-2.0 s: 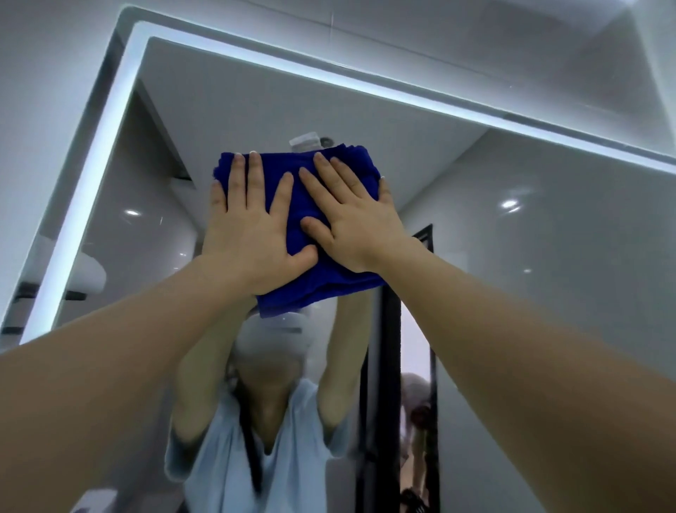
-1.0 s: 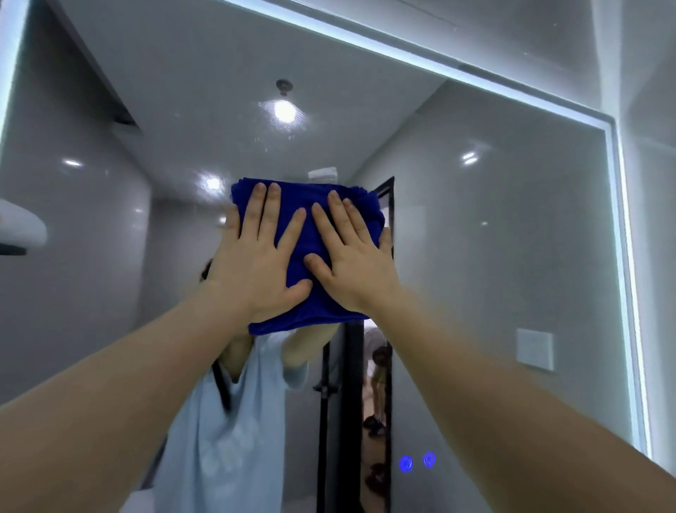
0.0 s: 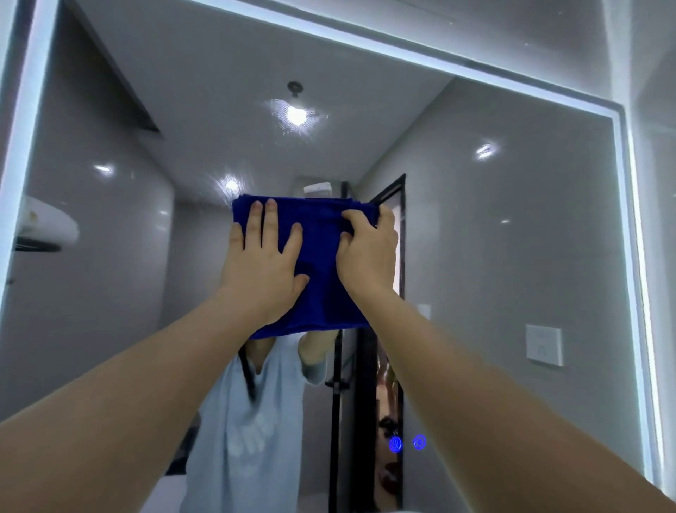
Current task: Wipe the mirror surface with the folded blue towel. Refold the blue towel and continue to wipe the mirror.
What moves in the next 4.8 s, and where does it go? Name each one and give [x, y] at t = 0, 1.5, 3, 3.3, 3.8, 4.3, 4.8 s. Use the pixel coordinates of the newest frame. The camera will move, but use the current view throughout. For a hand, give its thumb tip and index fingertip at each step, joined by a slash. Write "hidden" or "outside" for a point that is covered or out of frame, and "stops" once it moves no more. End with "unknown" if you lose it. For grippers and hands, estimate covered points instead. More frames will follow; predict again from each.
blue towel: [312, 264] [302, 304] hidden hidden hidden hidden hidden
left hand: [310, 266]/[298, 211] [278, 312]/[279, 254] unknown
right hand: [350, 227]/[344, 208] [321, 296]/[347, 232] unknown

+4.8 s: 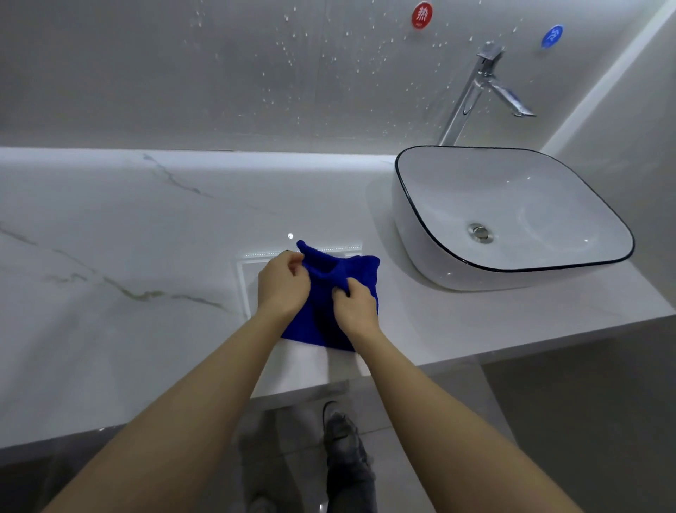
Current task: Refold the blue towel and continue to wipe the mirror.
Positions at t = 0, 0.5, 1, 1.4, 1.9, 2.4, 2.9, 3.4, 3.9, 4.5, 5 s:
blue towel: [328, 296] [348, 273] [352, 248] [350, 239] [320, 252] [316, 275] [303, 260] [300, 240] [312, 239] [327, 304] [323, 298]
left hand: [292, 265]/[300, 252] [328, 282]/[325, 267] [321, 235]/[334, 218] [328, 215]/[341, 211] [295, 223]/[287, 208] [297, 230]/[306, 190] [271, 225]/[288, 181] [265, 169]/[281, 138] [270, 219]/[286, 193] [282, 261]/[283, 239] [297, 271]/[279, 239]
right hand: [340, 289]/[335, 299] [388, 234]/[373, 223] [391, 168]/[367, 163] [400, 135]/[380, 132] [367, 217]/[370, 209] [334, 254]/[367, 234] [339, 249]/[349, 200] [355, 217]/[352, 178] [376, 192]/[358, 188] [368, 237]/[373, 228] [351, 264]/[357, 242]

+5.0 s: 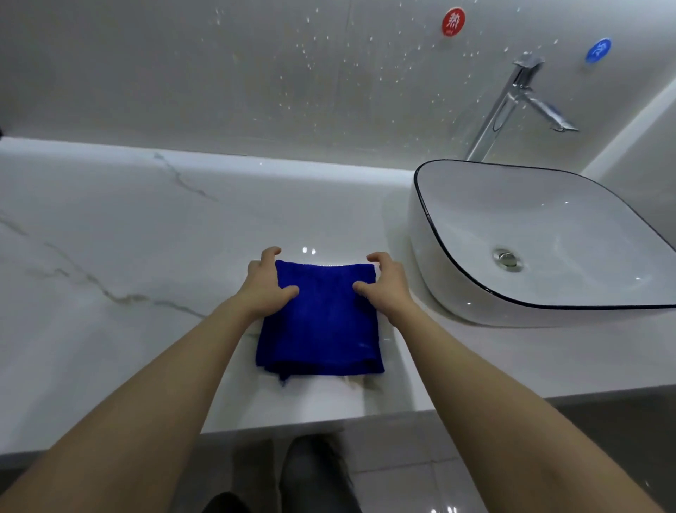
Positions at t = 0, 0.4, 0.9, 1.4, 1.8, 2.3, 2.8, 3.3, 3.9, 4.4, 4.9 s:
blue towel: [321, 318] [323, 318] [324, 335] [331, 329] [380, 87] outside outside outside outside hidden hidden
left hand: [295, 286]/[280, 248] [302, 318]/[274, 271] [302, 344]/[297, 290] [308, 331]/[311, 280] [346, 87]/[348, 5] outside outside outside outside unknown
right hand: [356, 283]/[365, 259] [339, 332]/[355, 277] [339, 364]/[351, 303] [350, 358]/[363, 285] [404, 130]/[436, 15] outside outside outside outside unknown

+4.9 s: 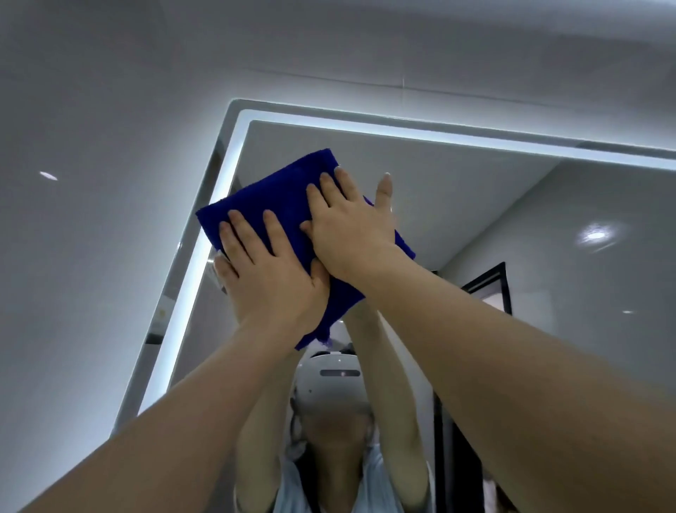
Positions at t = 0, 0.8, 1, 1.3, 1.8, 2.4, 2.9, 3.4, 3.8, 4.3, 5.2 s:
blue towel: [303, 243] [365, 224] [405, 227] [518, 257] [674, 279] outside outside outside [641, 281] [348, 315] [233, 416]
left hand: [312, 249]/[261, 203] [386, 226]/[346, 179] [428, 228]/[391, 180] [552, 261]/[512, 207] outside/[675, 227] outside outside outside [651, 284]/[624, 226] [340, 328]/[308, 268] [236, 456]/[167, 410]
right hand: [303, 214]/[307, 175] [393, 196]/[396, 161] [436, 199]/[437, 166] [554, 235]/[554, 199] outside outside outside outside [662, 268]/outside [357, 296]/[374, 244] [236, 402]/[240, 331]

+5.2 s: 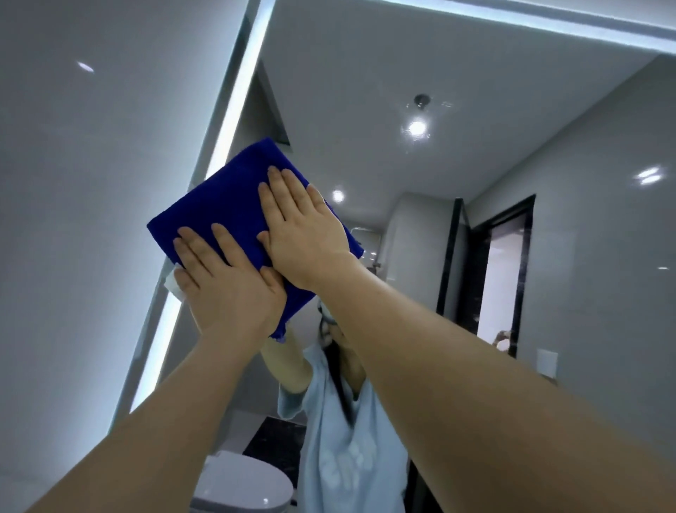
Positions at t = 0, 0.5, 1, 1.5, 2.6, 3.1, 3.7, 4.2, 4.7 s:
blue towel: [257, 236] [415, 263] outside outside outside [553, 346] [252, 334] [260, 402] [394, 460]
left hand: [258, 263]/[209, 224] [425, 293]/[374, 249] outside outside outside [565, 370]/[530, 309] [239, 366]/[212, 313] [283, 441]/[220, 416] [425, 500]/[352, 486]
right hand: [260, 223]/[263, 173] [425, 252]/[427, 201] outside outside outside [552, 361]/[612, 329] [259, 333]/[279, 277] [271, 401]/[258, 341] [415, 458]/[387, 402]

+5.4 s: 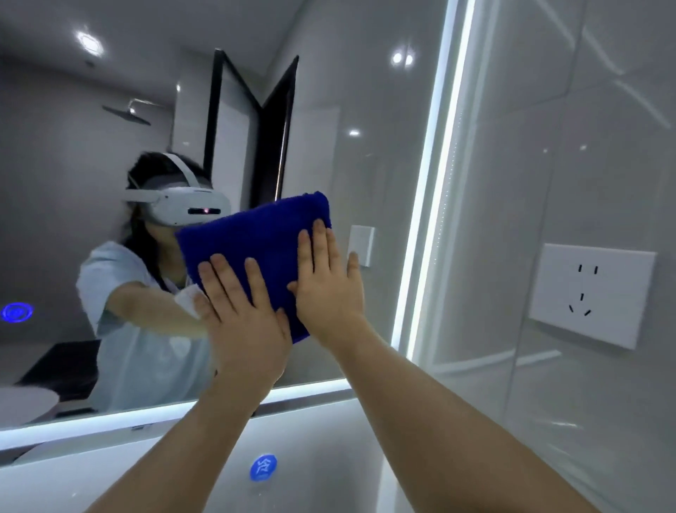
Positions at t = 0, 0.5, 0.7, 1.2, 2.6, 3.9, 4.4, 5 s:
blue towel: [264, 273] [369, 295] [370, 297] [346, 347] outside outside [121, 408] [273, 323]
left hand: [275, 314]/[240, 264] [383, 309]/[383, 260] [384, 309]/[387, 264] [354, 354]/[374, 315] outside outside [191, 482]/[112, 449] [275, 359]/[258, 316]
right hand: [289, 275]/[305, 225] [386, 308]/[413, 283] [386, 314]/[413, 290] [353, 369]/[382, 362] outside outside [156, 424]/[139, 360] [284, 324]/[321, 296]

